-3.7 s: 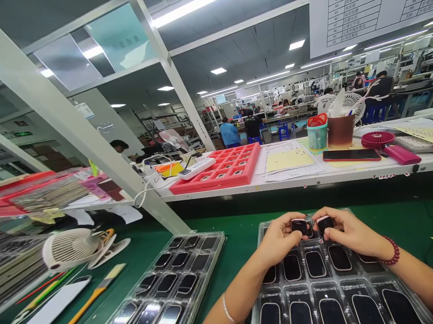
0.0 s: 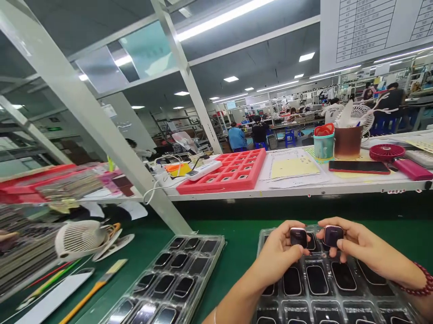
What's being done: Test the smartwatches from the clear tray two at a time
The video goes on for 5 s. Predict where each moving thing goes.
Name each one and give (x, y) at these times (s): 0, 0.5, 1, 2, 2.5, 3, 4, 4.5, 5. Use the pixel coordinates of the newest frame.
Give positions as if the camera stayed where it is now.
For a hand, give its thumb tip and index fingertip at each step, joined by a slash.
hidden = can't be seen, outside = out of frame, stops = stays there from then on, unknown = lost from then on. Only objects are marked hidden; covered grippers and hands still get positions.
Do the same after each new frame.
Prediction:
square smartwatch with metallic rim: (298, 238) (250, 304) (287, 262) (301, 232) (307, 244) (307, 243) (301, 243) (275, 237) (195, 267)
square smartwatch with metallic rim: (334, 237) (340, 245) (349, 255) (328, 232) (328, 240) stops
left hand: (309, 252)/(306, 230) (251, 305)/(272, 264) (288, 295)/(295, 243) (303, 238)/(304, 217) (308, 250)/(309, 225) (308, 250)/(310, 228) (305, 252)/(307, 234) (276, 236)/(277, 232) (201, 254)/(197, 250)

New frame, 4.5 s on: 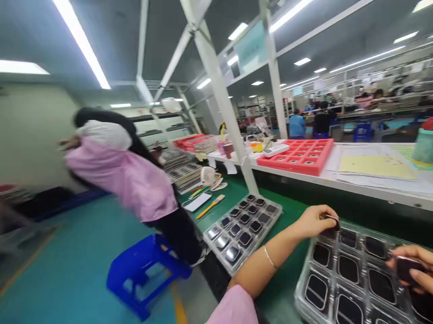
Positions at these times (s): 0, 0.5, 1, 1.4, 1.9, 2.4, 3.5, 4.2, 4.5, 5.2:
square smartwatch with metallic rim: (331, 222) (261, 216) stops
square smartwatch with metallic rim: (348, 238) (348, 238) (348, 238) (345, 235) (354, 221) (367, 232) (363, 232) (360, 234) stops
square smartwatch with metallic rim: (375, 247) (375, 247) (375, 247) (382, 247) (398, 230) (398, 242) (396, 241) (406, 247) stops
left hand: (333, 222)/(334, 219) (265, 209)/(263, 206) (299, 219)/(303, 217) (350, 242)/(351, 233) (362, 224)/(366, 217) (364, 227)/(375, 217) (367, 239)/(372, 226) (370, 238)/(372, 233) (373, 238)/(372, 233) (374, 237)/(373, 233)

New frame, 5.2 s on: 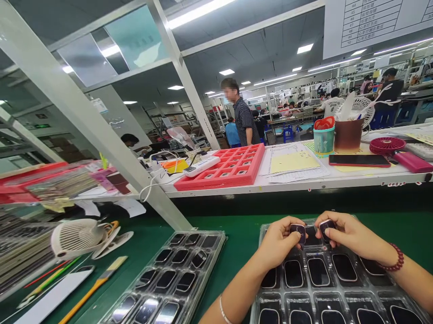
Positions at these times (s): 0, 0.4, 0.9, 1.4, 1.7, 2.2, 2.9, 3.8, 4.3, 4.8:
left hand: (307, 233)/(307, 228) (307, 239)/(303, 224) (300, 238)/(303, 223) (302, 227)/(304, 219) (298, 222)/(305, 223) (303, 238)/(305, 224) (303, 235)/(305, 227) (304, 236)/(303, 224) (302, 241)/(303, 222) (302, 236)/(303, 223)
right hand: (319, 230)/(316, 231) (323, 237)/(312, 226) (323, 233)/(311, 223) (323, 223)/(312, 221) (322, 219)/(315, 226) (324, 234)/(311, 222) (322, 233)/(312, 229) (322, 238)/(308, 225) (323, 230)/(310, 219) (324, 237)/(309, 223)

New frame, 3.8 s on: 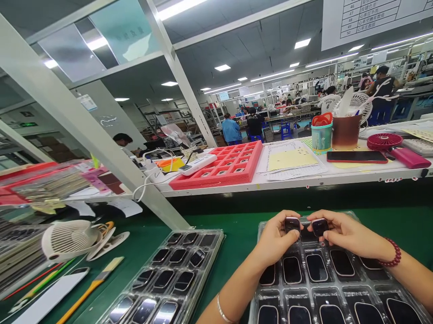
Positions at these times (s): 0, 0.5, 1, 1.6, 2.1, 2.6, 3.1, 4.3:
left hand: (302, 233)/(302, 221) (300, 238)/(302, 219) (301, 234)/(302, 220) (298, 237)/(302, 220) (295, 239)/(301, 217) (299, 236)/(301, 217) (299, 233)/(300, 214) (293, 217)/(299, 217)
right hand: (321, 234)/(307, 222) (321, 227)/(309, 216) (322, 234)/(307, 220) (323, 230)/(309, 220) (323, 229)/(308, 218) (324, 232)/(309, 218) (322, 230)/(309, 218) (321, 225)/(319, 231)

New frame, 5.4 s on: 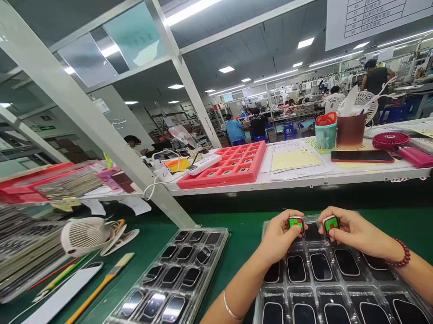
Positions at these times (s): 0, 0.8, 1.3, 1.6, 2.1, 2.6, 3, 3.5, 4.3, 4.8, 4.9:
square smartwatch with metallic rim: (296, 224) (296, 226) (297, 226) (298, 225) (295, 223) (296, 220) (280, 204) (297, 219) (299, 224) stops
square smartwatch with metallic rim: (331, 226) (327, 223) (331, 225) (329, 223) (326, 225) (328, 210) (339, 197) (328, 214) (333, 220) stops
left hand: (305, 227)/(305, 218) (307, 234)/(305, 221) (302, 237)/(305, 220) (305, 234)/(305, 220) (301, 235)/(303, 216) (304, 237)/(301, 209) (276, 199)/(292, 202) (306, 235)/(301, 210) (305, 230)/(305, 213) (303, 236)/(306, 216) (303, 235)/(307, 216)
right hand: (327, 233)/(320, 227) (329, 227)/(317, 219) (328, 227)/(318, 223) (328, 228)/(317, 219) (329, 233)/(312, 220) (330, 226)/(318, 198) (342, 191)/(324, 202) (328, 226)/(317, 205) (327, 228)/(321, 219) stops

